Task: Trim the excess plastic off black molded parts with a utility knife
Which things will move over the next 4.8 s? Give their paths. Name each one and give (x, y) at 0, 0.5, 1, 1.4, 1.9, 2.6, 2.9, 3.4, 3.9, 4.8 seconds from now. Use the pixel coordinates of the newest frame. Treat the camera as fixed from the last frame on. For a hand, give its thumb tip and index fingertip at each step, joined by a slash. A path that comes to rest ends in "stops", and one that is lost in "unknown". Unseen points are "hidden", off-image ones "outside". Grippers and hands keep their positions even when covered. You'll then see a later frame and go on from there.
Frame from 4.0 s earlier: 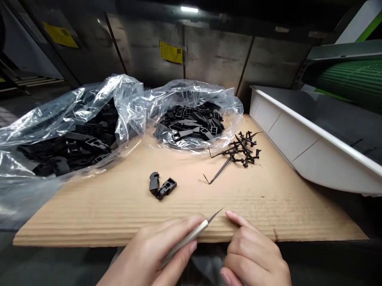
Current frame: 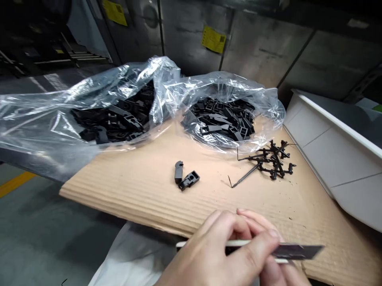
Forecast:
utility knife with white handle: (257, 249) (253, 243) (250, 237) (271, 212) (272, 222) (274, 236) (256, 233) (232, 237) (258, 215) (240, 223)
black hooked plastic part: (190, 180) (207, 192) (226, 215) (227, 223) (226, 219) (224, 216) (225, 218) (226, 214) (229, 229) (217, 215)
left hand: (253, 243)/(254, 244) (208, 196)/(214, 191) (218, 215)/(235, 206) (222, 223)/(236, 216) (219, 217)/(235, 209) (222, 220)/(234, 211) (221, 220)/(235, 210) (221, 218)/(237, 210) (230, 234)/(240, 222) (225, 221)/(234, 220)

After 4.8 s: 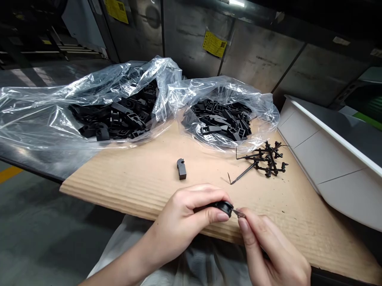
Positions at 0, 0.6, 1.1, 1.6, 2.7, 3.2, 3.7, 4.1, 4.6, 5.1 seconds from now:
utility knife with white handle: (241, 215) (236, 227) (249, 226) (238, 223) (262, 226) (249, 222) (243, 221) (237, 217) (248, 229) (241, 236)
black hooked plastic part: (220, 207) (223, 215) (222, 211) (220, 209) (225, 216) (223, 212) (223, 211) (223, 212) (229, 226) (230, 234)
left hand: (227, 212)/(236, 211) (224, 218)/(237, 222) (228, 216)/(237, 215) (227, 215)/(237, 214) (228, 220)/(240, 220) (225, 217)/(235, 215) (226, 218)/(235, 218) (228, 218)/(236, 220) (218, 221)/(242, 226) (223, 227)/(243, 232)
right hand: (240, 229)/(235, 216) (237, 238)/(224, 223) (250, 238)/(244, 219) (237, 232)/(233, 216) (247, 227)/(245, 217) (246, 232)/(236, 214) (238, 231)/(232, 219) (235, 230)/(228, 215) (254, 237)/(244, 240) (244, 244)/(236, 256)

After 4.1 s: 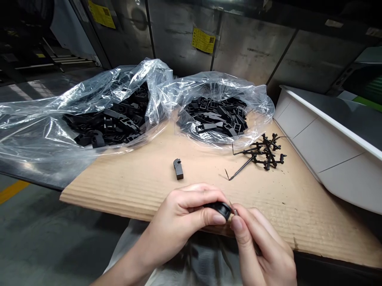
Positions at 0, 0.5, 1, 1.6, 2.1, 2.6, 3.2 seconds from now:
utility knife with white handle: (235, 212) (247, 223) (240, 231) (242, 232) (262, 236) (245, 220) (238, 222)
black hooked plastic part: (220, 209) (227, 222) (227, 229) (227, 226) (228, 214) stops
left hand: (225, 214)/(232, 216) (216, 217)/(239, 221) (221, 223)/(240, 227) (228, 227)/(241, 227) (228, 218)/(238, 217) (221, 202)/(228, 222) (222, 201)/(223, 230)
right hand: (234, 225)/(225, 211) (252, 231)/(243, 234) (243, 238)/(235, 250) (239, 223)/(236, 250) (250, 223)/(242, 214) (247, 230)/(238, 223) (238, 234)/(225, 229)

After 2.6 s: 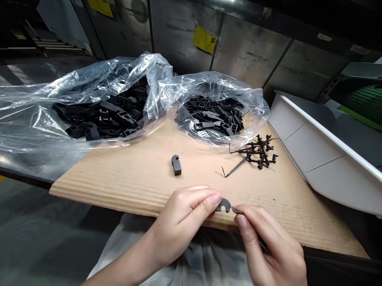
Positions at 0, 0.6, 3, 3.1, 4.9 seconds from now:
utility knife with white handle: (240, 213) (234, 216) (231, 211) (230, 211) (233, 209)
black hooked plastic part: (176, 164) (176, 164) (221, 202) (221, 202) (209, 196)
left hand: (219, 196)/(225, 216) (220, 196)/(219, 222) (214, 201)/(230, 199) (213, 201)/(230, 198) (211, 173)/(211, 191)
right hand: (242, 223)/(234, 216) (234, 226)/(221, 221) (234, 221)/(225, 207) (234, 221)/(225, 206) (223, 209)/(219, 211)

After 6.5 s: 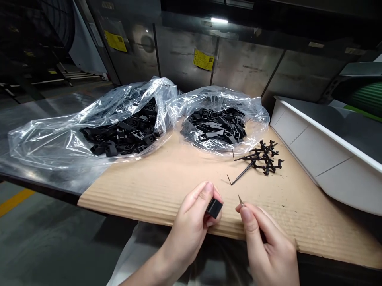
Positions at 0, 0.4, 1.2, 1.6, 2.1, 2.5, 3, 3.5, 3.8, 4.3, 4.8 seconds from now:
utility knife with white handle: (242, 204) (223, 217) (222, 216) (244, 223) (276, 253) (262, 230) (250, 211) (215, 237) (253, 216) (250, 213) (249, 216)
black hooked plastic part: (214, 208) (215, 204) (215, 206) (219, 214) (247, 213) (230, 196) (232, 203) (236, 205) (234, 205) (235, 206) (236, 208)
left hand: (212, 181)/(218, 203) (214, 180)/(218, 203) (216, 182)/(219, 205) (226, 188)/(228, 213) (252, 211)/(244, 207) (232, 200)/(236, 192) (232, 202)/(242, 202) (233, 203)/(244, 204) (234, 203)/(245, 205) (234, 205)/(245, 204) (233, 208)/(246, 207)
right hand: (242, 216)/(234, 212) (224, 226)/(214, 218) (223, 226)/(217, 218) (225, 217)/(229, 221) (243, 222)/(254, 224) unknown

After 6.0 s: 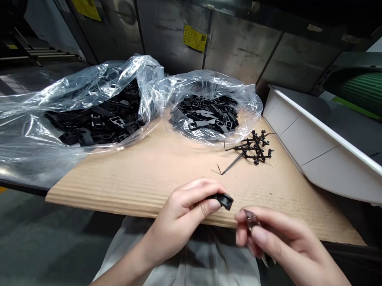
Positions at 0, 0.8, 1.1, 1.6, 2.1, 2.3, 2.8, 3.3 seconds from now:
utility knife with white handle: (255, 230) (238, 205) (247, 199) (245, 217) (260, 238) (265, 241) (248, 220) (239, 214)
black hooked plastic part: (222, 200) (222, 198) (226, 206) (231, 214) (235, 222) (234, 223) (227, 203) (227, 206)
left hand: (221, 201)/(233, 200) (222, 202)/(232, 199) (224, 207)/(234, 206) (218, 214)/(243, 214) (223, 218)/(243, 222) (226, 217)/(244, 219) (222, 199)/(233, 205) (223, 199)/(233, 206)
right hand: (247, 232)/(235, 224) (239, 214)/(230, 207) (249, 211)/(241, 199) (249, 217)/(244, 246) (243, 215)/(250, 244) (241, 222)/(252, 257) (249, 232)/(239, 223) (242, 219)/(247, 241)

